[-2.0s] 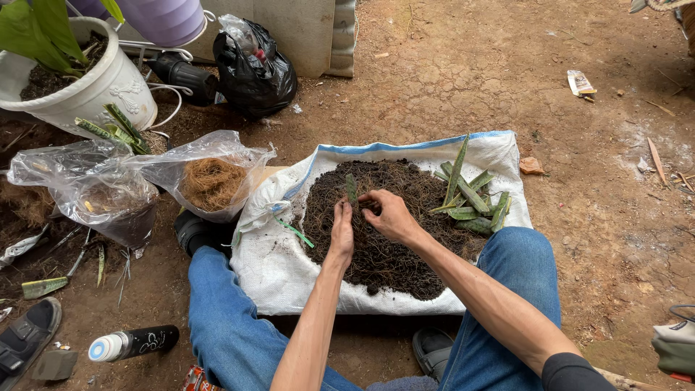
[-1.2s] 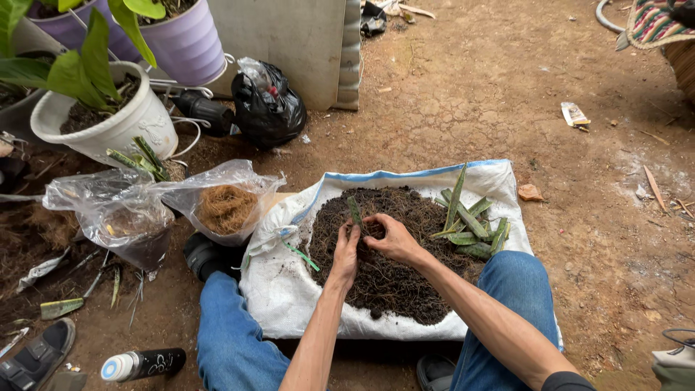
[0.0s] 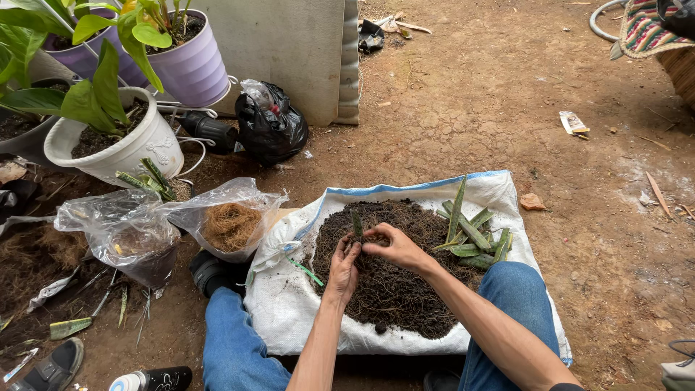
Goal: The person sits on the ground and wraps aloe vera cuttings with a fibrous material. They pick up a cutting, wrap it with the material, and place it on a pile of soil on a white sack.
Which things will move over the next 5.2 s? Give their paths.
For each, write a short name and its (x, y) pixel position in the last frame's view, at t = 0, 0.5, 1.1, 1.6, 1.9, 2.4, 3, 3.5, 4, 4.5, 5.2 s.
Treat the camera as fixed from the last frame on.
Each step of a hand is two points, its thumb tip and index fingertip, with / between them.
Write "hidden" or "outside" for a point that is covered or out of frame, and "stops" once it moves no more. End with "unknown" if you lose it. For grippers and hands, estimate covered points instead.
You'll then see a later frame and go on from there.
green leaf cutting with fiber-wrapped base: (357, 229) (381, 231) (403, 212) (424, 200) (417, 203) (375, 216) (396, 225) (380, 239) (382, 232) (386, 229) (395, 215)
left hand: (358, 244)/(357, 232) (379, 246)/(378, 235) (373, 238)/(347, 217) (363, 243)/(350, 227) (368, 244)/(363, 236) (367, 235)/(357, 225) (381, 244)/(381, 228) (369, 245)/(382, 243) (369, 247)/(384, 253) (358, 247)/(380, 244) (354, 245)/(369, 247)
right hand: (364, 248)/(366, 234) (367, 241)/(358, 227) (388, 210)/(380, 216) (413, 191)/(419, 214) (401, 198)/(410, 216) (390, 213)/(366, 220) (380, 234)/(370, 238) (366, 237)/(359, 246) (369, 241)/(353, 246) (374, 227)/(365, 246) (379, 217)/(385, 228)

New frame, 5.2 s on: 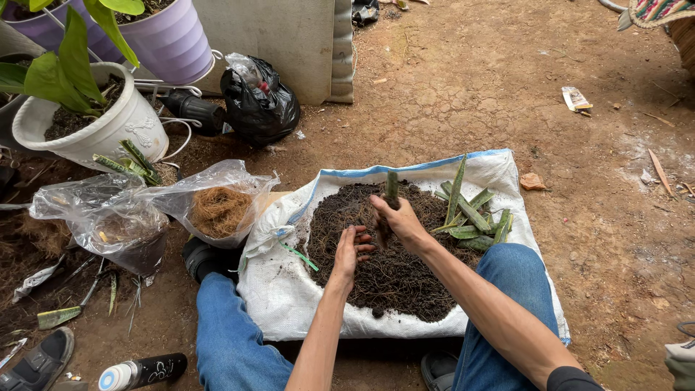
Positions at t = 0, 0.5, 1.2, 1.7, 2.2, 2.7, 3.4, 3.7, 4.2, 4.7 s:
green leaf cutting with fiber-wrapped base: (392, 198) (385, 204) (381, 210) (375, 224) (362, 226) (334, 229) (346, 226) (360, 219) (368, 207) (390, 193)
left hand: (349, 229)/(365, 230) (359, 228)/(370, 215) (372, 234)/(382, 224) (358, 234)/(369, 220) (376, 244)/(373, 230) (357, 224)/(351, 241) (366, 226)/(366, 237) (355, 225)/(372, 220) (372, 224)/(338, 212) (351, 232)/(332, 220)
right hand: (375, 199)/(381, 211) (375, 203)/(365, 221) (364, 220)/(350, 206) (363, 222)/(346, 218) (355, 239)/(350, 207) (364, 216)/(353, 215) (374, 218)/(348, 212) (369, 215)/(352, 202) (364, 211)/(349, 216) (373, 193)/(383, 209)

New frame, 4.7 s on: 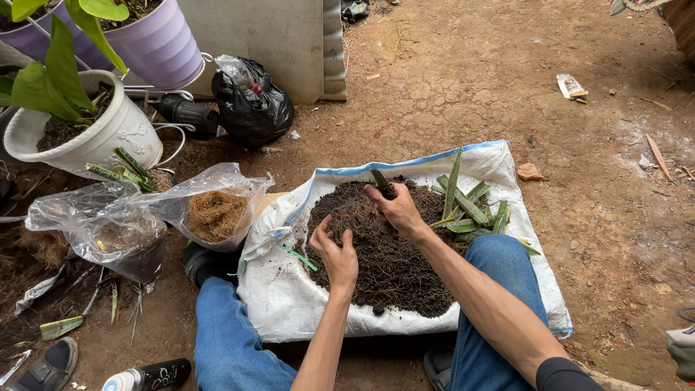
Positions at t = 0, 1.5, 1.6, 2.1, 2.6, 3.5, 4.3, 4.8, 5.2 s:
green leaf cutting with fiber-wrapped base: (387, 190) (322, 237) (319, 234) (325, 232) (318, 234) (314, 233) (311, 239) (343, 244) (344, 240)
left hand: (349, 231)/(329, 219) (320, 222)/(317, 219) (325, 223)/(326, 216) (339, 222)/(342, 239) (336, 227)/(334, 238) (328, 215)/(326, 230) (326, 228)/(329, 236) (322, 222)/(335, 224) (329, 228)/(349, 228)
right hand: (369, 191)/(380, 206) (362, 222)/(333, 234) (365, 219)/(331, 233) (379, 196)/(379, 192) (378, 226)/(390, 206) (393, 228)/(392, 235) (378, 241)/(377, 218) (369, 216)/(371, 208) (349, 236)/(347, 230)

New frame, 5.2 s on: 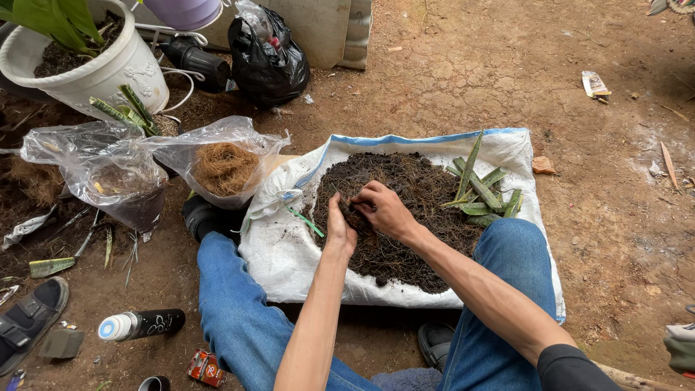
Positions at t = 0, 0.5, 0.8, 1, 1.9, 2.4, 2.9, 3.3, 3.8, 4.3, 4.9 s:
green leaf cutting with fiber-wrapped base: (350, 212) (341, 213) (340, 212) (339, 211) (381, 179) (390, 161) (412, 157) (403, 153) (414, 158) (425, 156) (419, 161)
left hand: (335, 198)/(354, 201) (328, 195)/(350, 203) (329, 194)/(347, 207) (327, 194)/(337, 201) (378, 167)/(392, 171) (369, 167)/(349, 155) (394, 188)/(388, 177) (388, 180)/(391, 184) (397, 176)/(386, 183) (392, 185)/(391, 188) (406, 193)/(405, 192)
right hand: (356, 207)/(354, 202) (350, 223)/(347, 211) (347, 231)/(345, 222) (348, 227)/(345, 221) (396, 167)/(365, 165) (381, 165)/(369, 166) (395, 154)/(401, 171) (394, 153)/(386, 159) (400, 158)/(393, 160) (413, 143)/(415, 167) (403, 150)/(406, 168)

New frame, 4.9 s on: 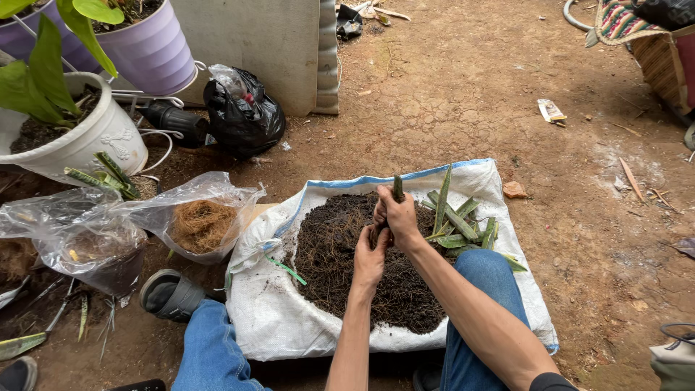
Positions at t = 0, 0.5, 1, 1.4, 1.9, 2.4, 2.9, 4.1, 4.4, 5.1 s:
green leaf cutting with fiber-wrapped base: (395, 198) (385, 199) (406, 189) (394, 190) (381, 198) (371, 204) (345, 203) (303, 215) (301, 214) (317, 216)
left hand: (386, 230)/(387, 229) (363, 229)/(385, 243) (378, 238)/(383, 236) (350, 237)/(371, 229) (331, 225)/(347, 219) (343, 223)/(349, 216) (351, 205)/(342, 202) (320, 209)/(319, 224) (319, 205)/(320, 212) (335, 199)/(334, 209)
right hand: (378, 189)/(384, 205) (373, 202)/(361, 203) (389, 178)/(398, 203) (374, 187)/(384, 205) (361, 198)/(371, 210) (353, 207)/(362, 221) (381, 182)/(347, 193) (369, 203)/(367, 205) (364, 215)/(368, 213) (383, 262)/(385, 236)

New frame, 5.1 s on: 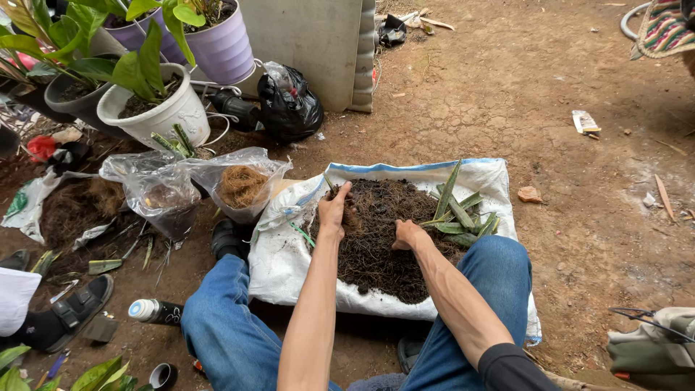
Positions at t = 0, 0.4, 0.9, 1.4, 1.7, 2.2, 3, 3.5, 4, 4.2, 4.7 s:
green leaf cutting with fiber-wrapped base: (335, 193) (330, 195) (331, 192) (350, 216) (359, 211) (367, 202) (373, 209) (359, 206) stops
left hand: (351, 180)/(350, 190) (343, 188)/(345, 199) (345, 180)/(347, 195) (340, 185)/(358, 201) (348, 188)/(365, 197) (358, 181)/(370, 193) (367, 180)/(378, 198) (375, 202)/(372, 209) (377, 197)/(379, 207) stops
right hand: (391, 246)/(397, 224) (402, 232)/(398, 235) (376, 214)/(376, 211) (371, 184)/(367, 183) (363, 203)/(357, 193) (369, 205)/(367, 197) (375, 212)/(375, 196) (384, 218)/(392, 207) (387, 223)/(395, 215) (391, 228)/(400, 220) (409, 238)/(421, 230)

